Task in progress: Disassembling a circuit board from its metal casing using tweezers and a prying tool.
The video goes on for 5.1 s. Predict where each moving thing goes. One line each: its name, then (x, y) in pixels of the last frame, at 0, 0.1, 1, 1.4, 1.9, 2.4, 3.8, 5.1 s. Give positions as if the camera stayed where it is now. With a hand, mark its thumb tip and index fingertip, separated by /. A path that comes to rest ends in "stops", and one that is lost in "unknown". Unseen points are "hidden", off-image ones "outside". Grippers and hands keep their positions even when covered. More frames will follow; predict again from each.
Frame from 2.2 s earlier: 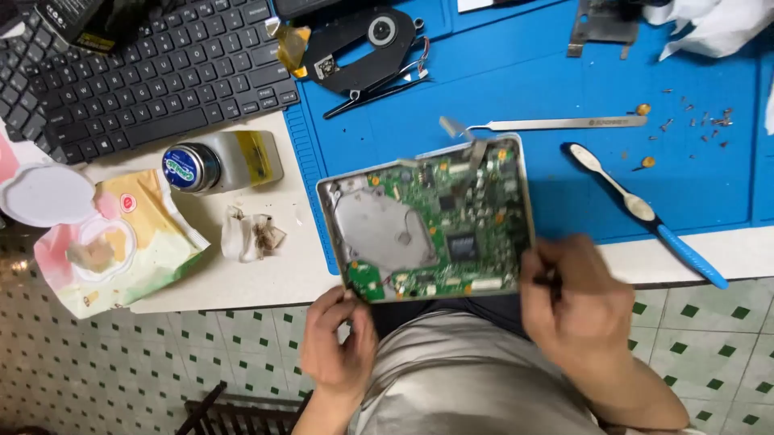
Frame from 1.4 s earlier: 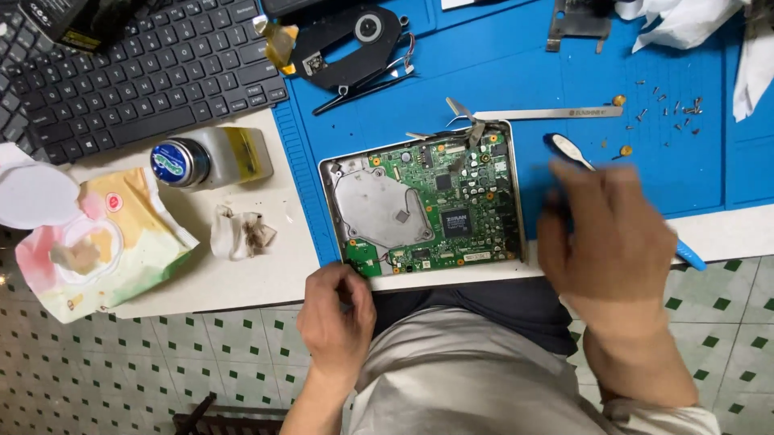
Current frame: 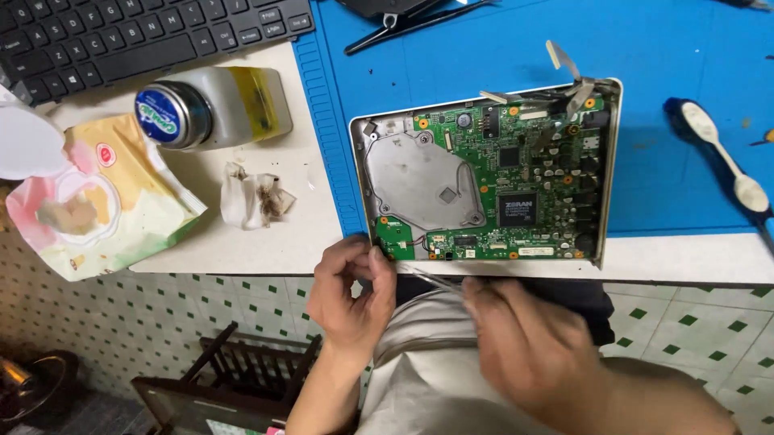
metal casing with green circuit board: (486, 179) (489, 174) (489, 174) (489, 174) (485, 174) (482, 172) (487, 170) (483, 163)
curved metal tweezers: (433, 282) (423, 279) (406, 274) (407, 272) (409, 269) (417, 272) (382, 270) (362, 247)
left hand: (374, 251)/(360, 249) (376, 251)/(360, 247) (376, 255)/(355, 251) (378, 267)/(358, 255) (378, 259)/(364, 235) (378, 262)/(359, 233) (365, 266)/(356, 236) (381, 261)/(375, 260)
right hand: (472, 309)/(470, 288) (453, 308)/(451, 290) (425, 308)/(428, 291) (427, 303)/(431, 290) (432, 297)/(433, 293) (435, 300)/(434, 278) (417, 281)/(400, 253) (403, 225)/(396, 234)

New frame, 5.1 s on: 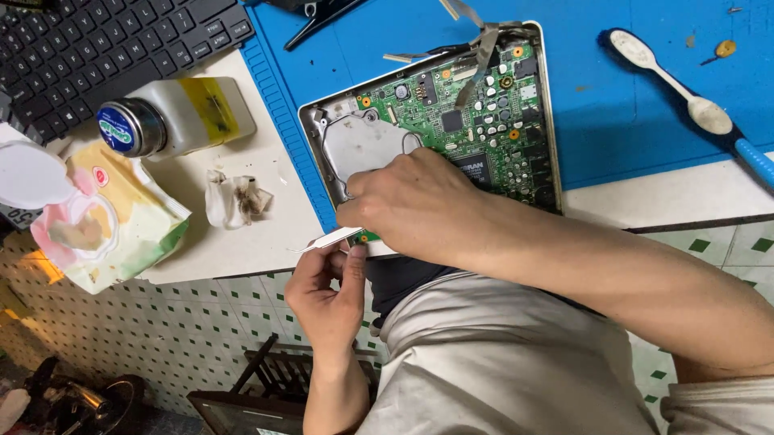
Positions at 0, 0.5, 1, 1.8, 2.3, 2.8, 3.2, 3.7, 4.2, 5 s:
curved metal tweezers: (336, 237) (331, 237) (330, 241) (333, 230) (346, 239) (329, 235) (332, 237) (326, 223) hidden hidden
left hand: (357, 248)/(351, 248) (358, 248)/(349, 241) (357, 247)/(350, 237) (356, 242)/(354, 236) (350, 244)/(351, 251) (355, 239)/(352, 249) (355, 238)/(353, 246) (350, 240)/(352, 244) (344, 236)/(342, 244) (354, 240)/(352, 245)
right hand: (371, 211)/(367, 220) (367, 215)/(366, 223) (365, 218)/(367, 231) (363, 232)/(370, 228) (376, 242)/(366, 235) (363, 224)/(359, 232) (367, 228)/(365, 230) (359, 229)/(365, 225) (481, 275)/(497, 282) unknown

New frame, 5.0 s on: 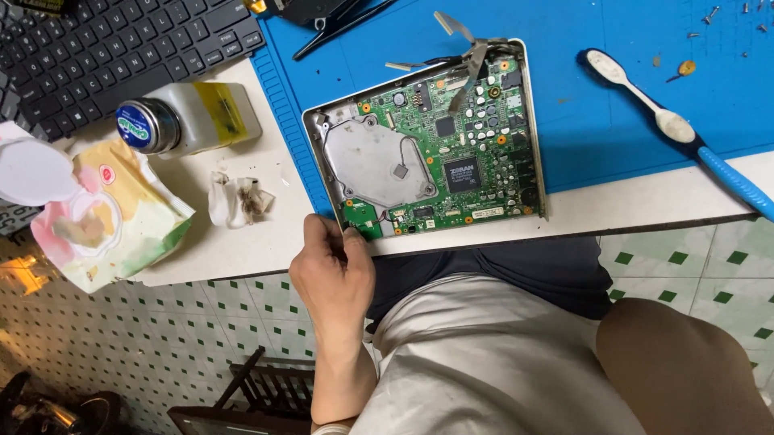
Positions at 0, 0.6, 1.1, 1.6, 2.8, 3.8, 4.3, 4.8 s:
metal casing with green circuit board: (426, 146) (430, 150) (436, 154) (439, 155) (447, 147) (433, 181) (444, 178) (439, 174)
curved metal tweezers: hidden (556, 291) (433, 274) (424, 266) (443, 266) (571, 256) (598, 235) (598, 223)
left hand: (346, 237)/(344, 242) (348, 237)/(346, 247) (348, 239)/(347, 245) (354, 244)/(348, 244) (362, 243)/(365, 247) (360, 262)/(353, 255) (356, 267)/(347, 259) (350, 269)/(340, 262)

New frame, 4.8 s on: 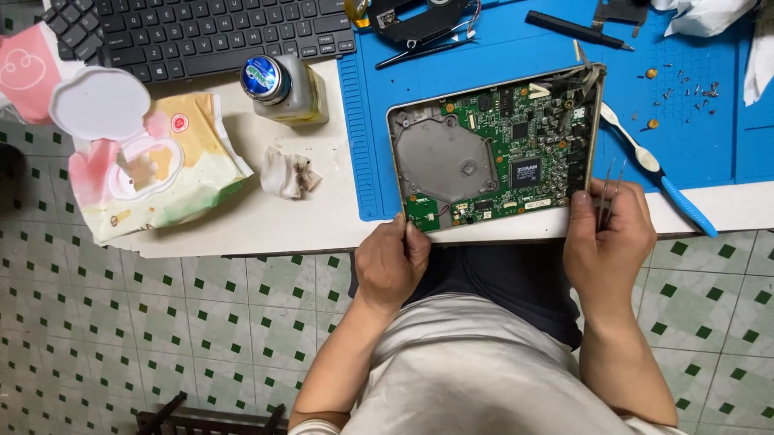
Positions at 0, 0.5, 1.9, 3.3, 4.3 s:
metal casing with green circuit board: (496, 152) (497, 146) (489, 135) (494, 84) (489, 84)
curved metal tweezers: (607, 199) (624, 207) (661, 167) outside outside
left hand: (411, 227)/(403, 220) (397, 216)/(386, 205) (393, 194)/(402, 187) (380, 100)/(390, 117) (374, 88)/(392, 102)
right hand: (584, 193)/(587, 186) (583, 205)/(590, 199) (612, 174)/(614, 178) outside/(580, 26) outside

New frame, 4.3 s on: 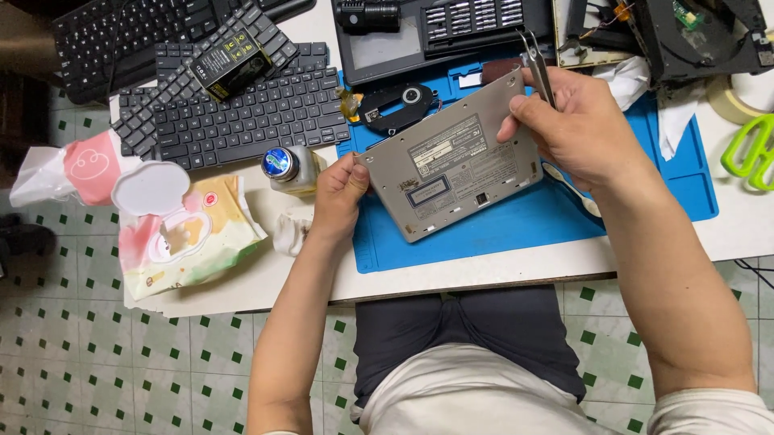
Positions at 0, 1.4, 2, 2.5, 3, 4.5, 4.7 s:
metal casing with green circuit board: (452, 157) (451, 210) (449, 200) (447, 207) stops
curved metal tweezers: (539, 70) (548, 250) (559, 226) (540, 192) (556, 214) stops
black precision screwdriver: (522, 117) (522, 117) (522, 117) (522, 117) (522, 117) (754, 164) (736, 156)
left hand: (362, 165)/(379, 174) (392, 246)/(396, 246) (383, 237)/(392, 235) (368, 262)/(364, 244) (366, 260)/(362, 243) (355, 251)/(349, 235) (351, 251)/(341, 234)
right hand: (512, 99)/(500, 96) (533, 250)/(547, 240) (562, 239)/(556, 219) (554, 203)/(560, 195) (613, 213)/(620, 198) (746, 161)/outside (720, 158)/outside

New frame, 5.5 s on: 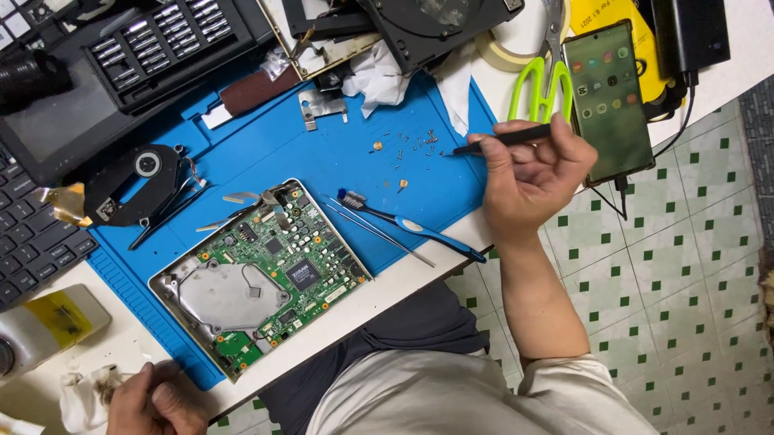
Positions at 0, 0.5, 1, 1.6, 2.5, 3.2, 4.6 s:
black precision screwdriver: (503, 139) (509, 132) (502, 137) (520, 132) (494, 158) (473, 148) (454, 145)
left hand: (161, 385)/(147, 363) (160, 383)/(146, 364) (160, 383)/(146, 363) (160, 386)/(147, 365) (151, 394)/(135, 379) (152, 394)/(138, 375) (148, 420)/(130, 413)
right hand: (491, 138)/(550, 125) (498, 131)/(555, 118) (494, 135)/(544, 117) (521, 126)/(570, 102) (464, 156)/(473, 150) (447, 160)/(471, 133) (439, 151)/(495, 112)

